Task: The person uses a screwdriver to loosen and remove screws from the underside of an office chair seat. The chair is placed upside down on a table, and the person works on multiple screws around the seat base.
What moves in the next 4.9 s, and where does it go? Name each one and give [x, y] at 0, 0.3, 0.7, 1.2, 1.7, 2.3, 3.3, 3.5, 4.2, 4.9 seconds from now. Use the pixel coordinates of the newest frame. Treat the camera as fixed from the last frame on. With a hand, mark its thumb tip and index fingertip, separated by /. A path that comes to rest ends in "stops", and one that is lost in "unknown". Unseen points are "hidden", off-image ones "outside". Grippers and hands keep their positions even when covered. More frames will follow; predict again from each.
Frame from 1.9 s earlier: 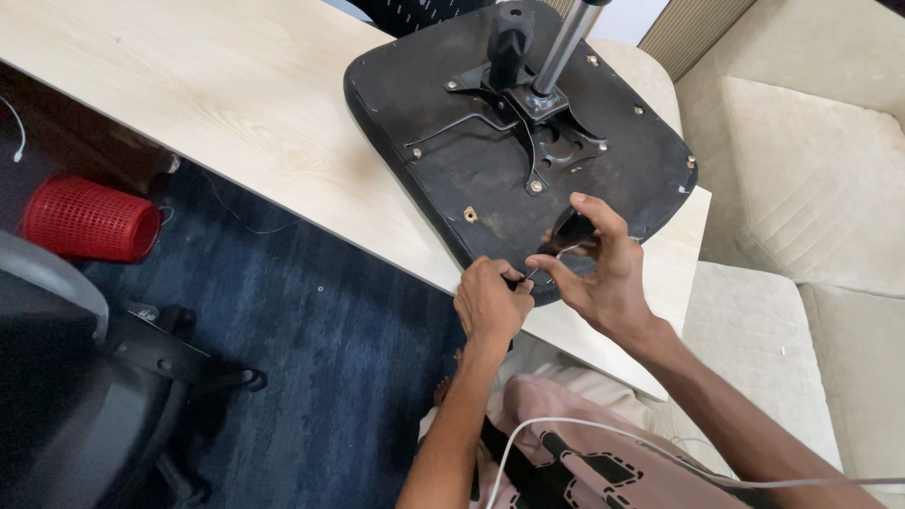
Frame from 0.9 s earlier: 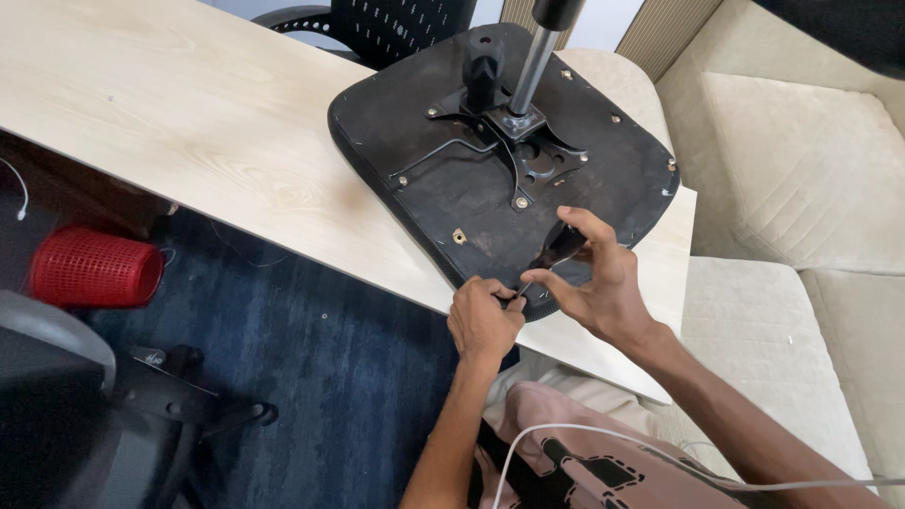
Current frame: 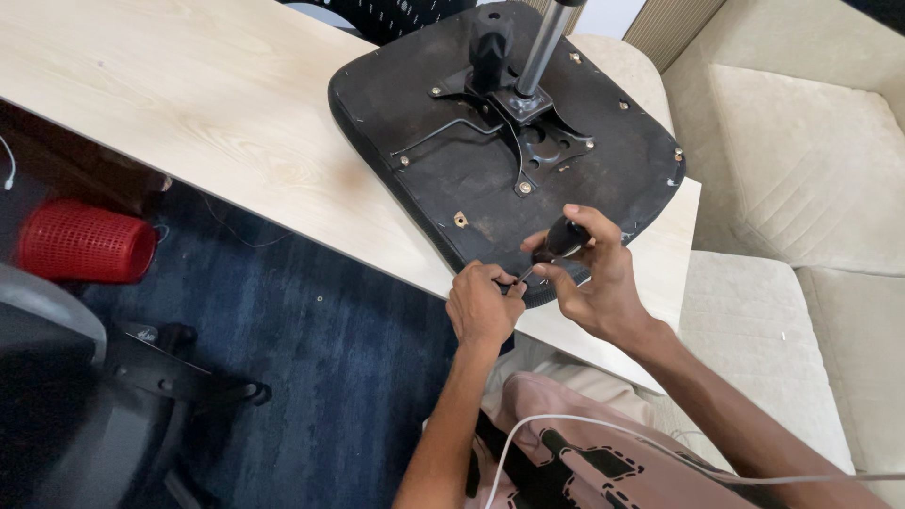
right hand: [539, 264]/[565, 208] [542, 266]/[560, 216] [546, 268]/[566, 214] [543, 263]/[575, 206] [536, 268]/[568, 210] [533, 255]/[579, 188] [524, 252]/[564, 188] [536, 249]/[564, 189] [520, 257]/[561, 196] [537, 255]/[585, 188]

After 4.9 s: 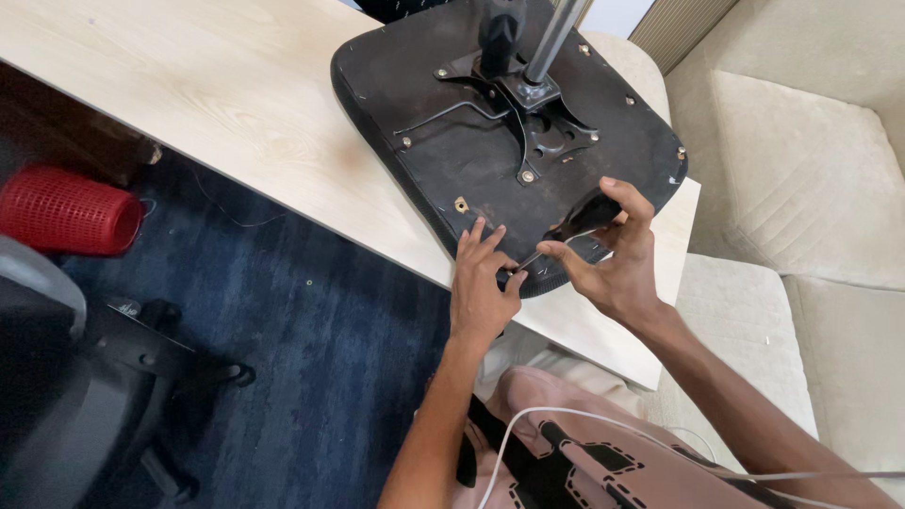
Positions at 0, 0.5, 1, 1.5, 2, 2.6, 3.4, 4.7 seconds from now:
right hand: [545, 247]/[600, 180] [554, 250]/[603, 190] [543, 249]/[592, 187] [541, 250]/[594, 190] [539, 247]/[597, 185] [533, 246]/[588, 189] [537, 249]/[584, 189] [532, 251]/[593, 188]

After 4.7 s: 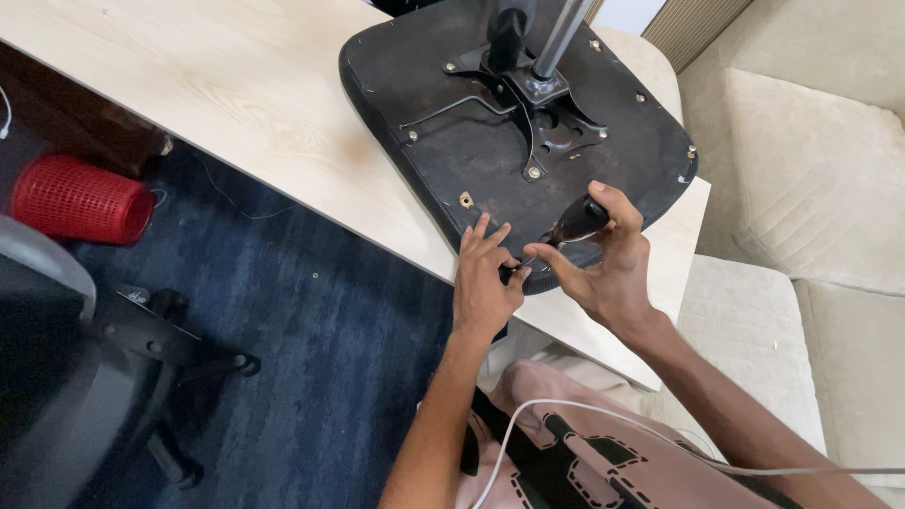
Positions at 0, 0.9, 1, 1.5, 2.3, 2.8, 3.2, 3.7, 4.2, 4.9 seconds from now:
right hand: [534, 246]/[596, 183] [546, 245]/[599, 185] [538, 249]/[596, 185] [534, 247]/[582, 184] [549, 241]/[591, 180] [547, 246]/[583, 183] [531, 241]/[584, 168] [545, 237]/[591, 173] [545, 239]/[585, 180] [544, 244]/[576, 187]

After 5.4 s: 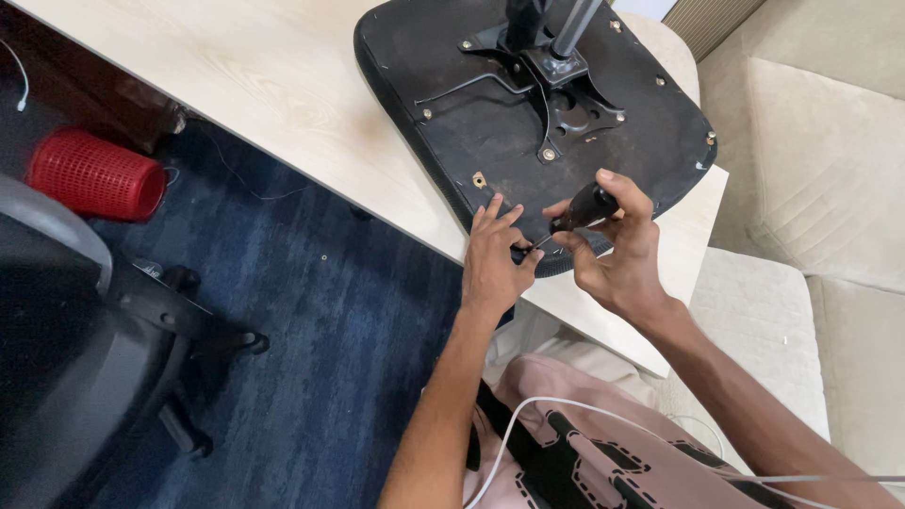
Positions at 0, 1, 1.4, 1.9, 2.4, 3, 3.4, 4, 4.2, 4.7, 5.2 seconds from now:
black-handled screwdriver: [577, 215] [590, 208] [584, 213] [576, 221] [583, 210] [592, 203] [588, 208] [582, 209] [581, 207] [583, 212] [577, 208]
right hand: [561, 230]/[598, 173] [568, 231]/[622, 169] [551, 237]/[615, 174] [568, 235]/[600, 187] [566, 229]/[612, 168] [572, 228]/[621, 162] [559, 226]/[618, 158] [558, 229]/[603, 166] [548, 231]/[607, 162] [550, 232]/[610, 168] [550, 232]/[598, 165]

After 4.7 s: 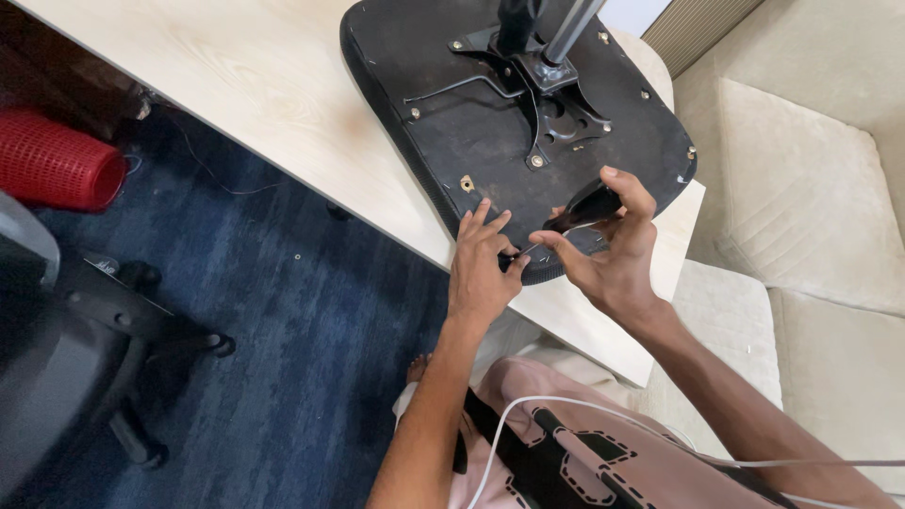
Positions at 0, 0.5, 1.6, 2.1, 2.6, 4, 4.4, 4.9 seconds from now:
right hand: [541, 234]/[605, 170] [541, 233]/[594, 166] [537, 231]/[600, 162] [542, 232]/[602, 164] [549, 228]/[611, 160] [559, 228]/[603, 160] [550, 225]/[619, 154] [550, 229]/[620, 158]

